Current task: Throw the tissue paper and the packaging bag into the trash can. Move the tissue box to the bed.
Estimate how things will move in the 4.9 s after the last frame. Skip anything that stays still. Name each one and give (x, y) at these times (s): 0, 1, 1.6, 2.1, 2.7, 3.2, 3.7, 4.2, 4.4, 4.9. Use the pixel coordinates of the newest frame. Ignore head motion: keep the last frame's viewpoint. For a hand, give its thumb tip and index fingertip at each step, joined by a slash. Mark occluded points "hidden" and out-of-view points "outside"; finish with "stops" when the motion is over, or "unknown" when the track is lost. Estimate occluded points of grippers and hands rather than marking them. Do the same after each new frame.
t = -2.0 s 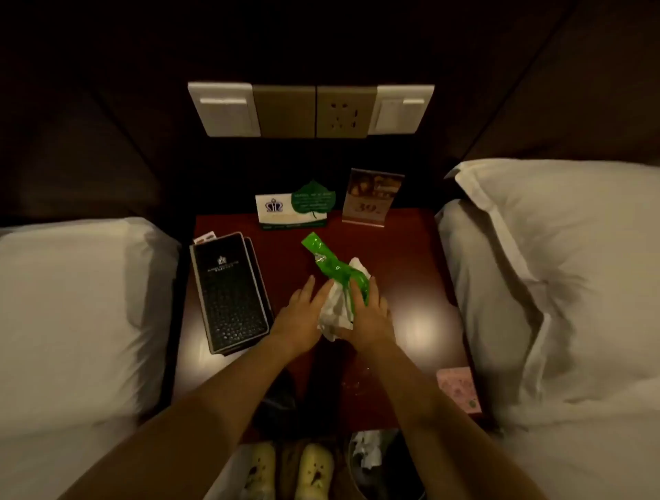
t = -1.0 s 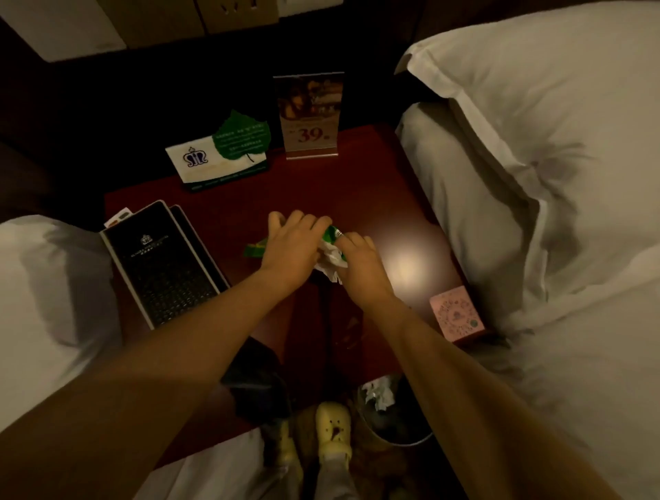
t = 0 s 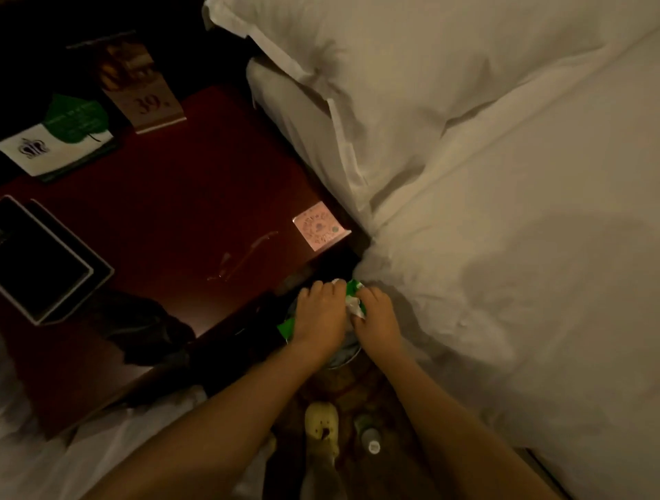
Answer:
white tissue and green packaging bag: (351, 301) (322, 325) (328, 332) stops
white sign with green leaf: (58, 139) (58, 139) (58, 139) (58, 139) (58, 139) (57, 140) outside outside outside outside
left hand: (342, 301)/(342, 279) (316, 329)/(309, 305) (258, 277)/(265, 268) (113, 205)/(78, 173) (45, 171)/(7, 153) (38, 173)/(24, 160) outside outside outside outside
right hand: (353, 310)/(351, 302) (316, 337)/(322, 314) (290, 265)/(298, 264) (148, 182)/(172, 152) (76, 152)/(109, 130) (81, 136)/(99, 118) outside outside outside outside

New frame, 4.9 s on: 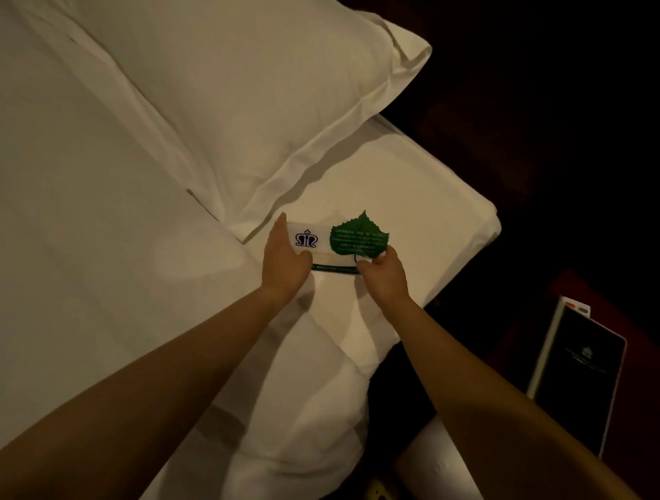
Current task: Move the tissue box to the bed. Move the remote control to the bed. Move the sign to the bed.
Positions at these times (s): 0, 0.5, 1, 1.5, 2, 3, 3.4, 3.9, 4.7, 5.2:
black leather case with crown logo: (580, 379) (580, 379) (569, 391) (571, 392) (487, 362) (188, 333) (182, 319) (183, 328) stops
left hand: (302, 253)/(283, 214) (426, 302)/(438, 262) (557, 398)/(549, 359) (574, 411)/(555, 361) (492, 378)/(468, 329) (195, 363)/(129, 344) (173, 341)/(125, 315) (284, 313)/(266, 275) (591, 455)/(588, 398) outside
right hand: (360, 258)/(369, 250) (482, 309)/(502, 289) (589, 422)/(614, 407) (597, 415)/(599, 404) (513, 377)/(520, 359) (217, 331)/(208, 325) (210, 313)/(201, 318) (340, 298)/(336, 301) outside outside

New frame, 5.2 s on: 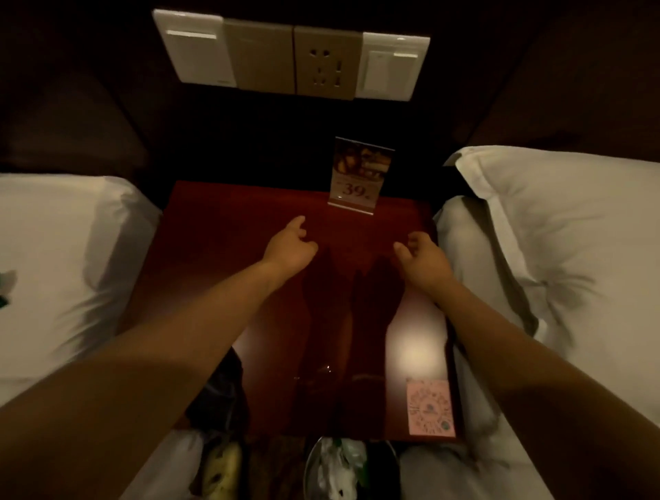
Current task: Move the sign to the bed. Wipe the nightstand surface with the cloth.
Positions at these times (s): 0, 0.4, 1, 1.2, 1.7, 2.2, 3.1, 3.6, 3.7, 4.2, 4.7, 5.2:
acrylic advertising sign marked 39: (359, 176) (359, 176) (349, 186) (328, 203) (239, 249) (55, 324) outside outside outside outside hidden hidden
dark cloth: (219, 397) (219, 397) (219, 397) (219, 397) (219, 397) (219, 397) (219, 397) (219, 397) (219, 397) (242, 380) (340, 372) (354, 381)
left hand: (313, 242)/(300, 214) (326, 210)/(313, 175) (326, 182)/(329, 185) (303, 197)/(311, 198) (209, 252)/(211, 234) outside outside outside (21, 341)/(21, 310) (207, 331)/(200, 301) stops
right hand: (394, 242)/(408, 234) (390, 211)/(400, 205) (369, 190)/(369, 192) (350, 207)/(349, 211) (266, 253)/(258, 223) (70, 326)/(53, 298) outside (45, 338)/(90, 312) (108, 342)/(143, 308) (228, 367)/(233, 330) (331, 360)/(340, 330) (352, 368)/(369, 341)

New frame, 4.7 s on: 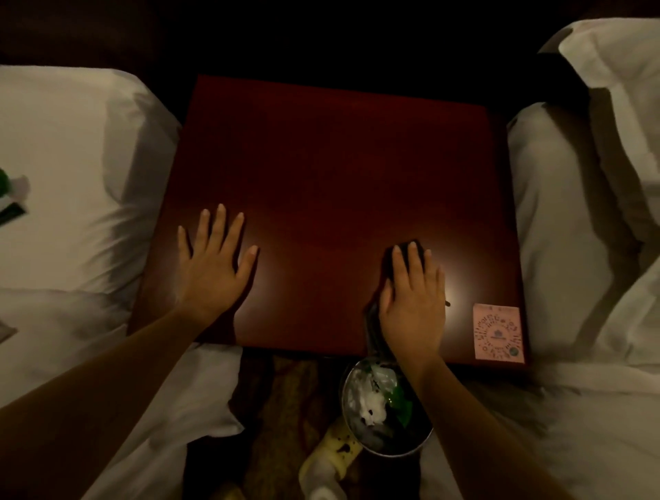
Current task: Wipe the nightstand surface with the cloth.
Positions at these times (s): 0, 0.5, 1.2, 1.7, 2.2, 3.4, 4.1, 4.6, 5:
dark cloth: (400, 294) (414, 304) (401, 252) (404, 202) (405, 145) (440, 304) (388, 290) (431, 264) (460, 229)
left hand: (252, 248)/(237, 214) (252, 246)/(237, 213) (252, 240)/(232, 211) (345, 200)/(333, 169) (347, 200)/(334, 168) (346, 197)/(335, 167) stops
right hand: (390, 281)/(399, 251) (412, 290)/(431, 263) (397, 231)/(413, 206) (404, 179)/(420, 155) (411, 119)/(430, 97) (446, 288)/(468, 268) (379, 276)/(403, 248) (432, 245)/(456, 222) (471, 203)/(492, 184)

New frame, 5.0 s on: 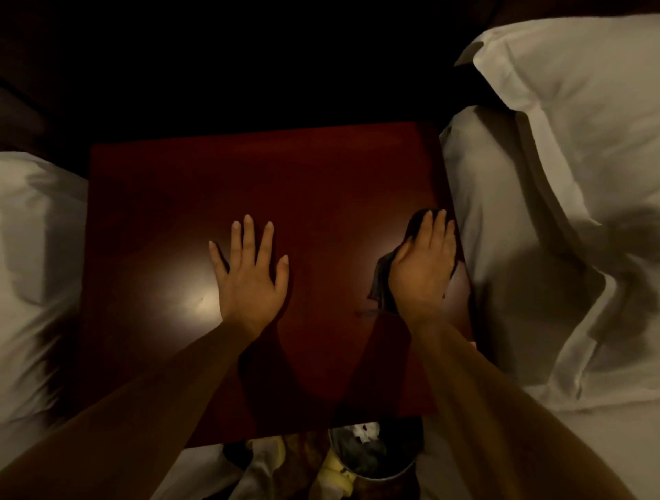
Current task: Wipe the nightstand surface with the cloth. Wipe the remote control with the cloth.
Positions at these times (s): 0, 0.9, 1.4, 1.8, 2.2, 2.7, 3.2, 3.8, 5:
dark cloth: (407, 266) (344, 218) (304, 273) (264, 353) (258, 337) (224, 217) (172, 211) (210, 296) outside
left hand: (283, 256)/(264, 222) (282, 258)/(266, 223) (235, 283)/(225, 246) (179, 322)/(165, 284) (178, 322)/(168, 284) (183, 322)/(171, 284) (184, 323)/(172, 285) (157, 321)/(147, 284) outside
right hand: (413, 239)/(432, 214) (336, 189)/(347, 162) (294, 249)/(303, 218) (248, 336)/(272, 301) (245, 318)/(267, 285) (209, 191)/(222, 161) (132, 190)/(129, 167) (175, 278)/(163, 250) outside

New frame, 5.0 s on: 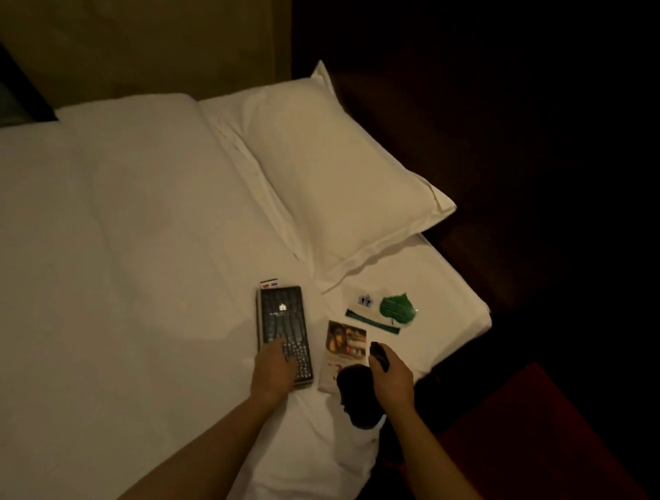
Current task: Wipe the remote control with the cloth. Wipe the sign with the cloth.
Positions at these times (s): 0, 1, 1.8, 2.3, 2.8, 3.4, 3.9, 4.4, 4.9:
black leather case with crown logo: (285, 335) (288, 322) (292, 343) (305, 315) (295, 317) (301, 314) stops
acrylic advertising sign marked 39: (343, 355) (343, 355) (343, 355) (343, 355) (343, 355) (353, 358) (364, 336) (371, 321) (358, 331)
dark cloth: (361, 392) (276, 324) (291, 328) (319, 331) (359, 317) (383, 348) (373, 326) (385, 329) (381, 362)
left hand: (287, 356)/(286, 348) (275, 315)/(269, 305) (272, 332)/(284, 332) (293, 304)/(308, 315) (279, 314)/(283, 316) (344, 333)/(336, 328) (350, 311)/(356, 315) (352, 300)/(360, 301) (337, 315)/(341, 315)
right hand: (372, 358)/(375, 348) (267, 317)/(283, 286) (280, 321)/(280, 296) (311, 335)/(310, 313) (361, 305)/(364, 294) (384, 333)/(389, 325) (369, 318)/(377, 300) (380, 327)/(387, 306) (393, 359)/(399, 357)

